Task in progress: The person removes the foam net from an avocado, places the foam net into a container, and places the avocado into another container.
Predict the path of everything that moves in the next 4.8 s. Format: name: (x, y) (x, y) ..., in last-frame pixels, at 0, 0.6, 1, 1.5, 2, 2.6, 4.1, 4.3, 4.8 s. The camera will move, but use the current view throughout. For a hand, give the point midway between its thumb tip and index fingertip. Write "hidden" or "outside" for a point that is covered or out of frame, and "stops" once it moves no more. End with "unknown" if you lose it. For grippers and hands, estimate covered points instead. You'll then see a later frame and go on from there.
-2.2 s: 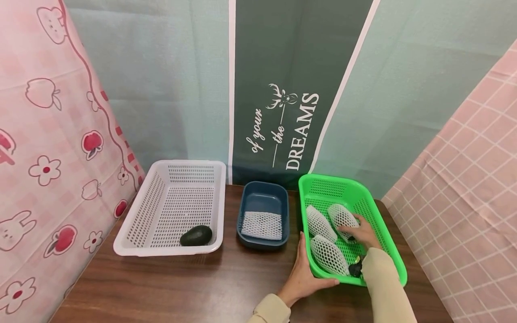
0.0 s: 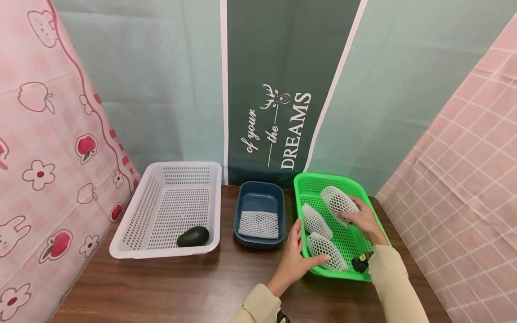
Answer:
dark green avocado: (342, 206) (336, 209) (330, 213) (327, 216) (317, 220) (310, 224) (297, 232) (294, 232) (285, 240)
white foam net: (340, 205) (334, 208) (329, 212) (326, 215) (316, 219) (308, 223) (295, 231) (292, 231) (285, 240)
left hand: (318, 235) (304, 234) (301, 236) (302, 236) (304, 236) (309, 235) (299, 231) (293, 229) (281, 234)
right hand: (350, 205) (343, 210) (338, 214) (334, 218) (324, 222) (318, 227) (305, 236) (305, 234) (297, 245)

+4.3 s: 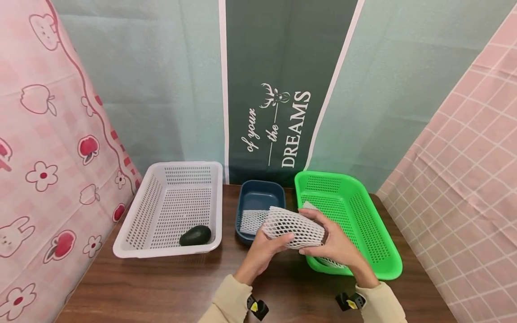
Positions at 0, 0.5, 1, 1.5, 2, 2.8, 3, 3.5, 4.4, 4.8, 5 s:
dark green avocado: (295, 230) (286, 237) (277, 246) (271, 254) (263, 264) (255, 272) (256, 272) (256, 274) (254, 276) (248, 275) (247, 275)
white foam net: (293, 229) (286, 237) (278, 246) (271, 254) (263, 264) (256, 272) (258, 272) (258, 274) stops
left hand: (294, 227) (282, 232) (276, 240) (270, 251) (258, 266) (250, 274) (248, 275) (242, 275) (246, 279) stops
right hand: (307, 232) (298, 242) (293, 251) (285, 259) (281, 269) (273, 276) (274, 275) (276, 274) (275, 276) (279, 272) (283, 269)

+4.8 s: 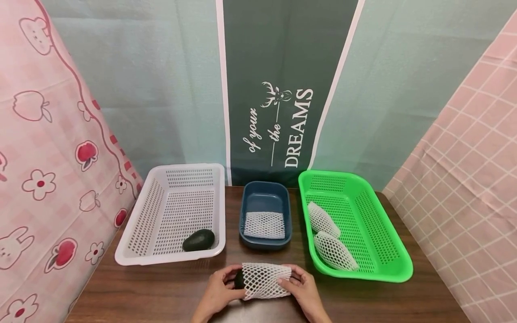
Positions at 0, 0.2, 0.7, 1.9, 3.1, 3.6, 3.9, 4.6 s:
dark green avocado: (253, 280) (252, 280) (249, 279) (222, 278) (181, 244) (173, 229) (166, 217) (181, 186)
white foam net: (266, 280) (266, 279) (266, 279) (267, 262) (266, 216) (267, 209) (265, 206) (266, 203)
left hand: (249, 284) (250, 284) (250, 283) (223, 282) (185, 248) (175, 231) (170, 217) (185, 187)
right hand: (285, 276) (289, 272) (284, 278) (286, 259) (284, 211) (283, 204) (281, 202) (280, 198)

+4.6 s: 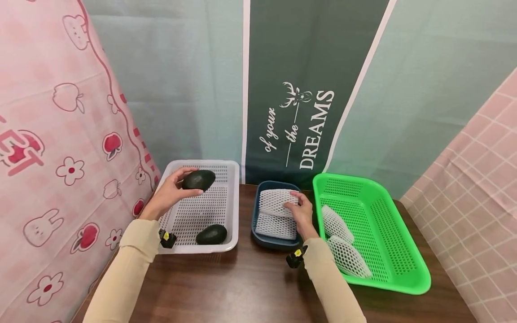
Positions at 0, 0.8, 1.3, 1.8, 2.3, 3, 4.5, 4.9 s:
dark green avocado: (199, 181) (204, 189) (209, 200) (215, 207) stops
left hand: (202, 182) (209, 190) (214, 202) (219, 209) (219, 211) (220, 207) (231, 184) (240, 188)
right hand: (294, 199) (288, 206) (287, 208) (285, 207) (279, 220) (282, 210) (298, 186) (306, 187)

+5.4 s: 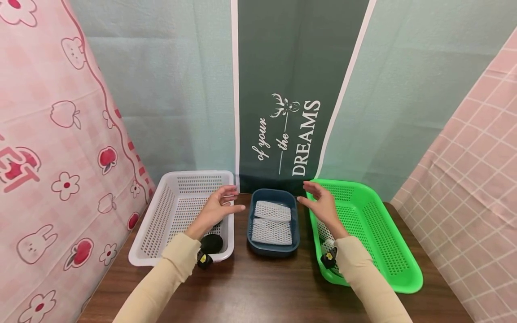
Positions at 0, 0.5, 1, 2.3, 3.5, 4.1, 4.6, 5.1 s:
left hand: (245, 198) (256, 203) (268, 210) (293, 238) (312, 254) (323, 256) (329, 258) (330, 259)
right hand: (307, 191) (315, 192) (320, 195) (330, 207) (336, 221) (334, 224) (334, 227) (334, 229)

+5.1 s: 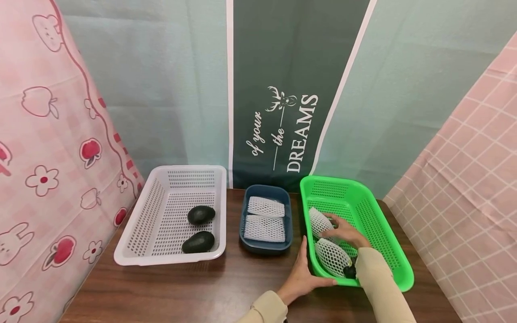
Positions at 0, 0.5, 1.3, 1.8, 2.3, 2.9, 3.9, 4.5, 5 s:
avocado in white foam net: (322, 225) (322, 225) (322, 224) (323, 223) (325, 220) (330, 214) (327, 209) (316, 213) (304, 220)
left hand: (325, 258) (325, 258) (327, 256) (327, 256) (323, 249) (318, 241) (298, 228) (281, 228) (275, 227)
right hand: (328, 226) (328, 227) (328, 227) (330, 226) (332, 220) (337, 214) (334, 210) (321, 214) (310, 221)

